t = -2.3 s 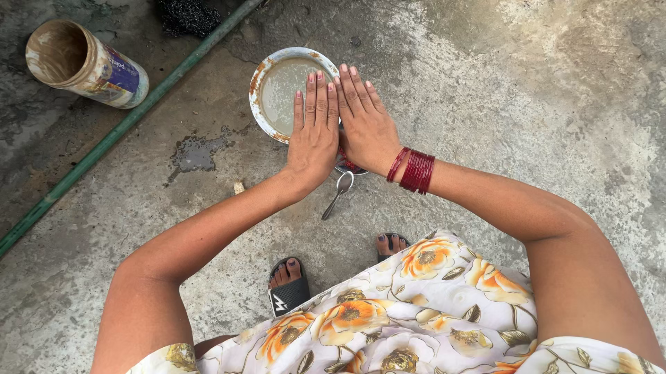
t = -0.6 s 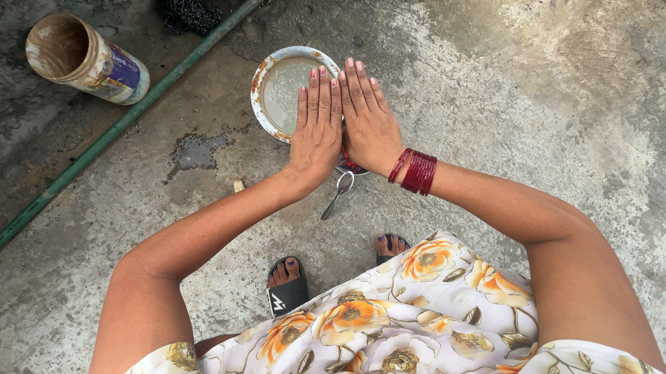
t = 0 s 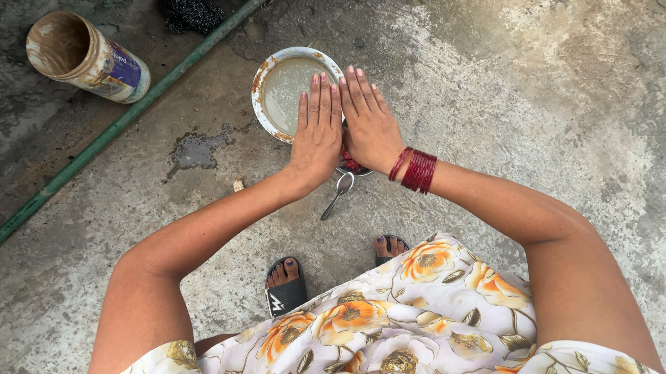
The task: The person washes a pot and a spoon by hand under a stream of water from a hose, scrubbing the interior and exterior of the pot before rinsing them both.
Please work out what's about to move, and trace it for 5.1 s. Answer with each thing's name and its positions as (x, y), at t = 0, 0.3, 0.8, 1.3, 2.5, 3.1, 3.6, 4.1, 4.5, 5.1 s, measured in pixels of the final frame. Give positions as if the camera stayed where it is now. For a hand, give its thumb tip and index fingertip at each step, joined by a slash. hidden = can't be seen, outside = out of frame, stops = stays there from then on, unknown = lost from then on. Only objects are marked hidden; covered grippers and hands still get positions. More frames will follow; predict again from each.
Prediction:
aluminium pot: (299, 96) (299, 96) (294, 88) (305, 78) outside outside outside outside outside outside
left hand: (334, 127)/(334, 81) (315, 126)/(275, 85) (273, 111)/(243, 100) (274, 100)/(260, 87) (442, 49)/(438, 33) (447, 49)/(449, 41) (438, 54)/(441, 47) (436, 58)/(440, 51) (433, 54)/(437, 47) (430, 54)/(433, 48)
right hand: (346, 127)/(344, 79) (346, 104)/(357, 68) (332, 90)/(335, 77) (343, 77)/(339, 65) outside outside outside outside outside outside

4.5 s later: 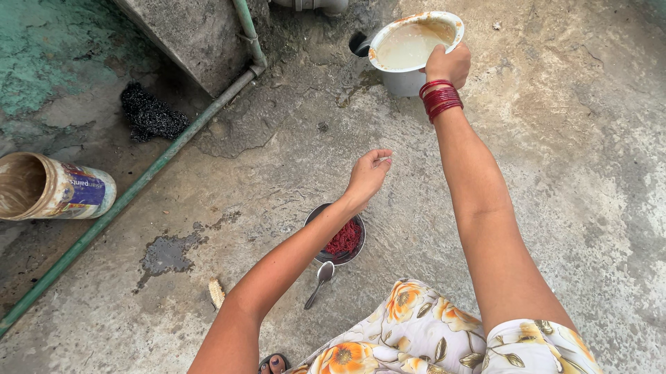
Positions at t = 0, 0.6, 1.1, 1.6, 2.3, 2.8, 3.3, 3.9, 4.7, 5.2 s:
aluminium pot: (414, 51) (419, 41) (423, 34) (424, 26) (433, 6) outside outside (434, 2) (348, 132) (345, 143)
left hand: (388, 161)/(391, 153) (386, 162)/(388, 154) (386, 162)/(388, 154) (393, 155)/(385, 134) (389, 157)/(389, 146) (386, 157)/(388, 149) (383, 157)/(385, 149) (379, 161)/(382, 154) (327, 154)/(319, 149) (324, 167)/(317, 155)
right hand: (443, 48)/(446, 46) (445, 39)/(451, 38) (447, 33)/(455, 28) (446, 28)/(460, 11) (446, 12)/outside (447, 2)/outside outside (430, 23)/outside (385, 131)/(385, 117) (347, 293)/(354, 287)

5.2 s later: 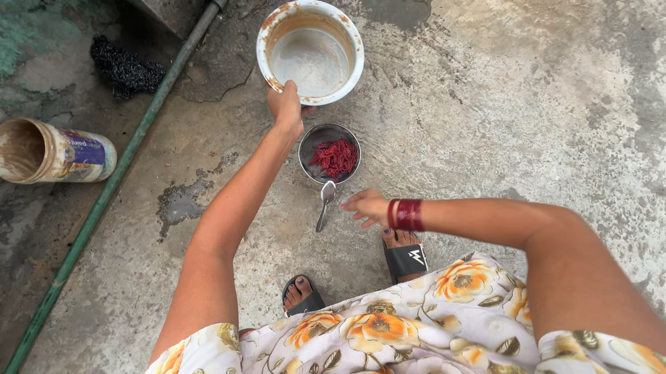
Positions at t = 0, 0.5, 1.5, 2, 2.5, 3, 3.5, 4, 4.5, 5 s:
aluminium pot: (310, 53) (387, 71) (431, 97) (439, 95) (444, 93) (444, 97) (428, 96) (432, 102) (432, 100) (425, 101)
metal spoon: (325, 204) (343, 204) (461, 112) (456, 100) (451, 100) (447, 99) (443, 98) (436, 116) (439, 116) hidden
left hand: (293, 84)/(285, 75) (362, 94)/(349, 74) (416, 94)/(419, 62) (449, 75)/(451, 58) (460, 78)/(464, 61) (464, 92)/(473, 77) (417, 82)/(422, 59) (412, 103)/(434, 75) (415, 101)/(434, 73) (418, 88)/(410, 72)
right hand: (341, 207)/(350, 203) (341, 195)/(342, 196) (460, 119)/(461, 114) (461, 109)/(463, 106) (417, 125)/(415, 129) (438, 117)/(439, 119) (448, 105)/(449, 104) (432, 131)/(430, 127) (440, 129)/(433, 122) (415, 136)/(407, 125)

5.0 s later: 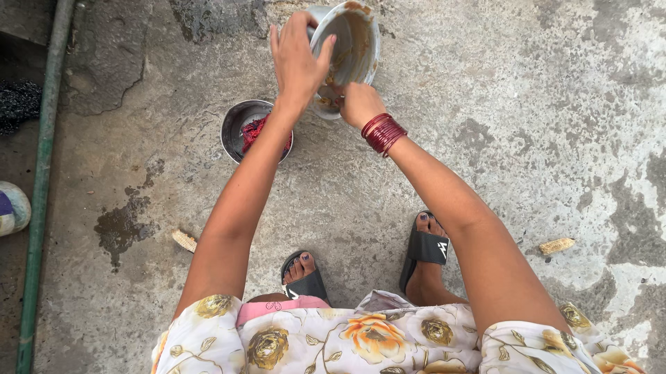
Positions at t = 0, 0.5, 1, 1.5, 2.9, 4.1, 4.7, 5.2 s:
aluminium pot: (338, 59) (338, 63) (341, 61) (342, 62) (342, 64) (331, 68) (331, 70) (338, 73)
metal spoon: hidden hidden hidden (371, 65) hidden (336, 76) (352, 55) (364, 72)
left hand: (325, 47)/(311, 28) (325, 50)/(341, 15) (334, 53)/(350, 24) (331, 53)/(343, 21) (327, 64)/(341, 32) (300, 60)/(308, 24) (302, 68)/(302, 31) (316, 69)/(322, 35)
right hand: (341, 101)/(330, 91) (354, 59)/(359, 65) (362, 74)/(362, 73) (369, 81)/(370, 78) (356, 78)/(356, 76) (339, 82)/(344, 85) (361, 61)/(357, 47) (375, 82)/(371, 73)

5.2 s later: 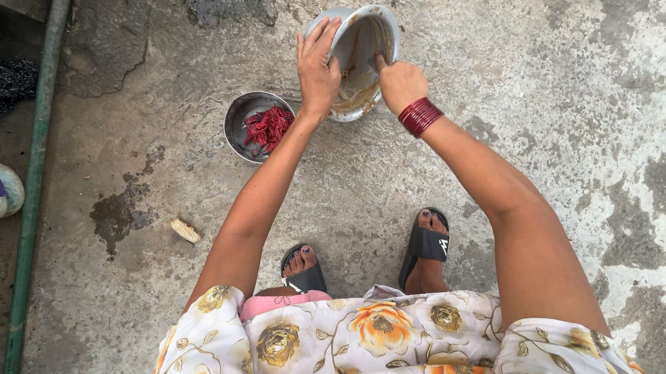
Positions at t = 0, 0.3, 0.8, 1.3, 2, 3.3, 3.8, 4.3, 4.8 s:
metal spoon: (375, 62) (339, 104) (358, 94) (353, 95) (348, 93) hidden hidden hidden hidden
left hand: (328, 56)/(337, 20) (321, 58)/(325, 19) (334, 58)/(343, 22) (341, 58)/(354, 25) (333, 62)/(342, 35) (339, 63)/(355, 35) (342, 62)/(356, 36) (329, 49)/(338, 15) (337, 51)/(350, 19)
right hand: (385, 73)/(381, 64) (350, 102)/(341, 91) (360, 98)/(352, 88) (351, 101)/(346, 102) (345, 98)/(341, 89) (360, 102)/(363, 105) (365, 109)/(358, 106) (363, 72)/(368, 74) (376, 47)/(378, 44)

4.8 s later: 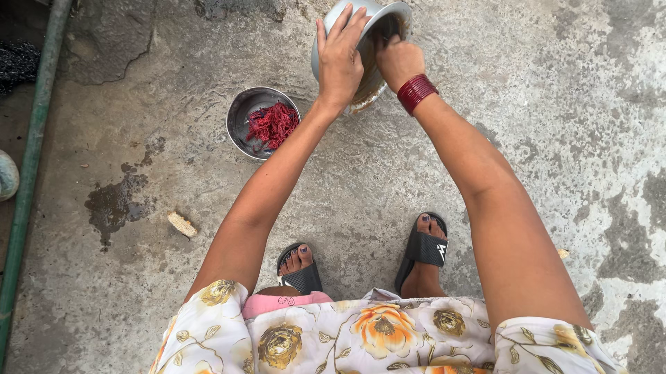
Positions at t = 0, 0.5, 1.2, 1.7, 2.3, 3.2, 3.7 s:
aluminium pot: (360, 54) (361, 50) (363, 51) (363, 56) (359, 63) (361, 64) (359, 73)
metal spoon: hidden hidden hidden hidden hidden (342, 85) (345, 104)
left hand: (351, 49)/(366, 18) (351, 48)/(368, 17) (346, 44)/(360, 12) (339, 49)/(349, 14) (347, 39)/(347, 9) (328, 48)/(347, 11) (327, 72)/(327, 38)
right hand: (388, 47)/(390, 45) (383, 52)/(381, 48) (380, 46)/(382, 42) (356, 79)/(348, 68) (354, 90)/(356, 91) (350, 88)/(351, 93) (354, 105)/(344, 99)

